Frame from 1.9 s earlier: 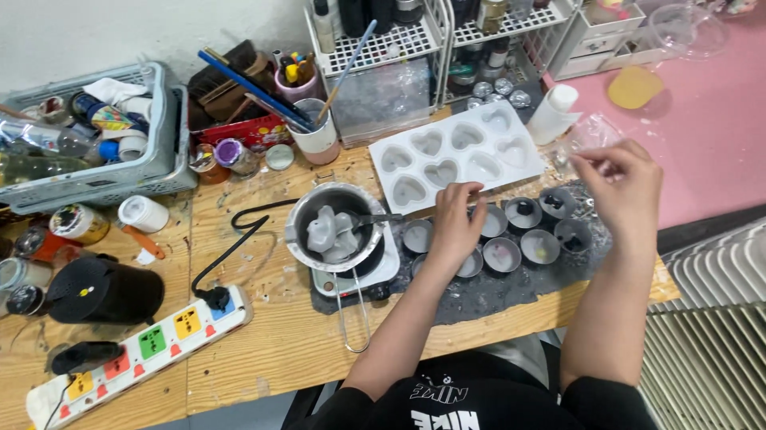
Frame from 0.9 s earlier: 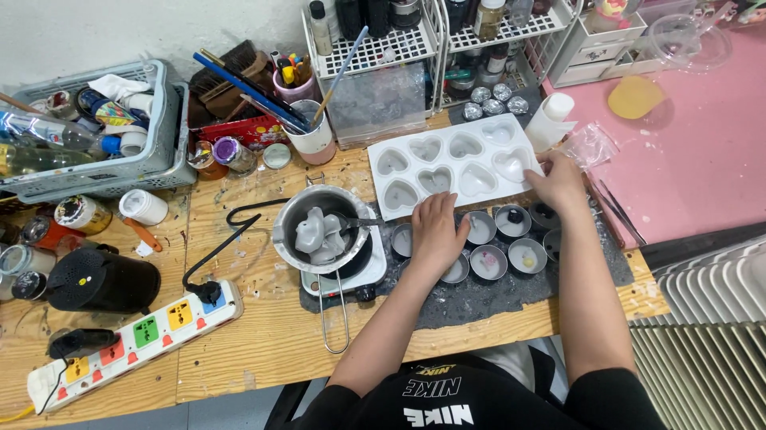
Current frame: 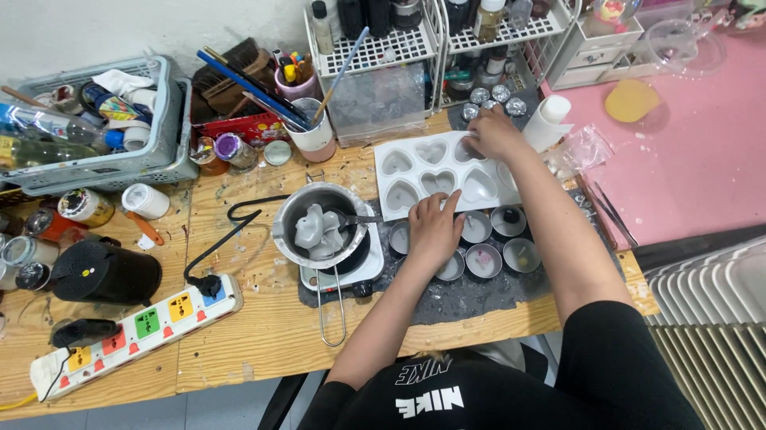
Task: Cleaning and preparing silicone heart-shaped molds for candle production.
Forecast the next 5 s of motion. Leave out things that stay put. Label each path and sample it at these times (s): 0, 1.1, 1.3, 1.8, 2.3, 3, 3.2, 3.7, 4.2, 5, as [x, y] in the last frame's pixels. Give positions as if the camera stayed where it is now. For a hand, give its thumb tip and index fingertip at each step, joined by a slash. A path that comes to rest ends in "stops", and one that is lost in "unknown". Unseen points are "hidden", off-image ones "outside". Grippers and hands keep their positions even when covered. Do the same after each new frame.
translucent gray wax heart: [466, 150] [468, 152] [468, 152] [472, 147] [466, 199] [468, 218] [470, 219] [470, 228] [472, 231] [451, 208]
small metal wick tab: hidden hidden hidden hidden hidden hidden hidden [465, 222] [460, 213] [452, 201]
left hand: [463, 218]/[456, 192] [496, 200]/[482, 167] [496, 201]/[482, 168] [493, 195]/[477, 169] [467, 195]/[470, 196] [467, 214]/[474, 213] [469, 216]/[455, 209] [461, 213]/[453, 220] [464, 219]/[460, 226] [433, 196]/[449, 200]
right hand: [465, 142]/[469, 131] [467, 143]/[458, 125] [460, 136]/[462, 130] [478, 140]/[479, 136] [481, 194]/[478, 188] [491, 208]/[475, 213] [493, 206]/[477, 212] [478, 221]/[469, 227] [485, 217]/[469, 227] [503, 212]/[495, 223]

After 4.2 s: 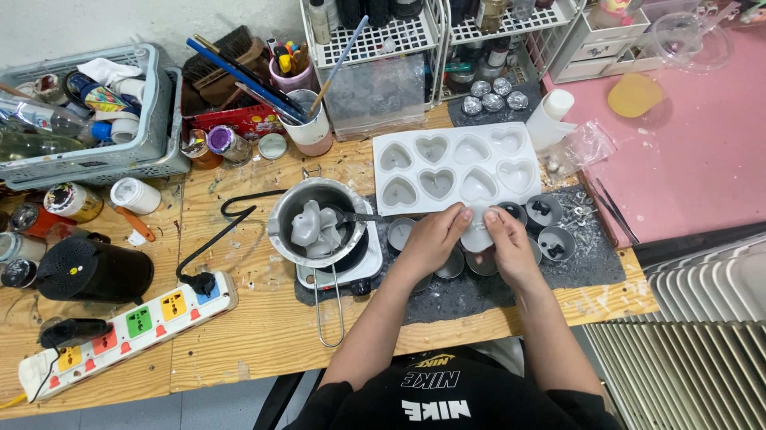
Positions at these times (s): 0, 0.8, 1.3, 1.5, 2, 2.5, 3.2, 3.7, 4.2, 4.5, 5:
translucent gray wax heart: [476, 227] [454, 203] [463, 209] [465, 210] [467, 212] [468, 212] [474, 227] [488, 221] [482, 230] stops
small metal wick tab: [464, 209] [455, 195] [465, 201] [467, 202] [469, 203] [470, 204] [481, 223] [491, 214] [487, 217] [485, 219] [482, 222]
left hand: [469, 215]/[464, 222] [436, 191]/[453, 195] [446, 196]/[458, 208] [446, 196]/[460, 210] [450, 198]/[461, 212] [451, 198]/[462, 213] [465, 207]/[478, 212] [484, 222]/[487, 199] [486, 225]/[480, 214] [480, 222]/[476, 217] [482, 217]/[474, 212]
right hand: [490, 213]/[473, 223] [509, 208]/[500, 219] [506, 212]/[501, 216] [499, 216]/[496, 221] [504, 221]/[502, 223] [502, 226]/[507, 223] [491, 224]/[475, 219] [503, 212]/[488, 211] [494, 219]/[479, 226] [494, 220]/[480, 226] [500, 215]/[480, 214]

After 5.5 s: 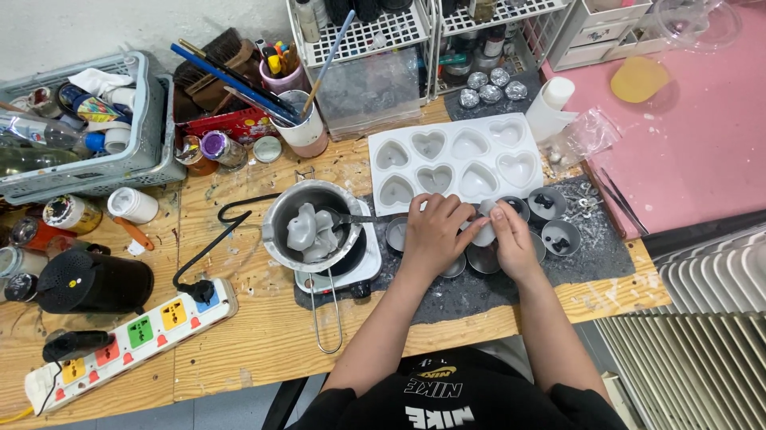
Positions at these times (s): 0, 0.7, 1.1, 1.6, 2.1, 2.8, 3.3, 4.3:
translucent gray wax heart: [483, 225] [480, 227] [483, 228] [496, 225] [461, 221] [326, 230] stops
left hand: [484, 222]/[469, 218] [472, 219]/[464, 217] [464, 216]/[458, 219] [452, 198]/[451, 206] [471, 221]/[452, 208] [449, 189]/[455, 199] [458, 197]/[457, 204] [479, 209]/[467, 215]
right hand: [498, 211]/[483, 216] [490, 214]/[479, 225] [498, 214]/[483, 218] [512, 210]/[493, 214] [468, 224]/[465, 216] [324, 277]/[321, 248] [469, 203]/[471, 203] [568, 205]/[564, 201]

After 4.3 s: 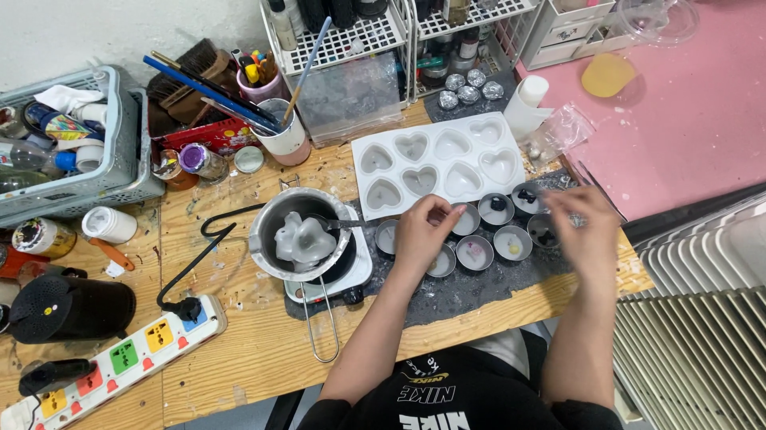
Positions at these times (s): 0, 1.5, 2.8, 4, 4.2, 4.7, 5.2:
left hand: [464, 212]/[452, 218] [442, 217]/[435, 199] [443, 224]/[438, 207] [441, 213]/[425, 188] [446, 214]/[432, 191] [448, 224]/[437, 208] [447, 223]/[438, 208]
right hand: [548, 204]/[545, 200] [510, 163]/[521, 138] [453, 193]/[452, 184] [354, 214]/[342, 205] [354, 207]/[343, 195] [394, 156]/[393, 137] [401, 148]/[407, 130]

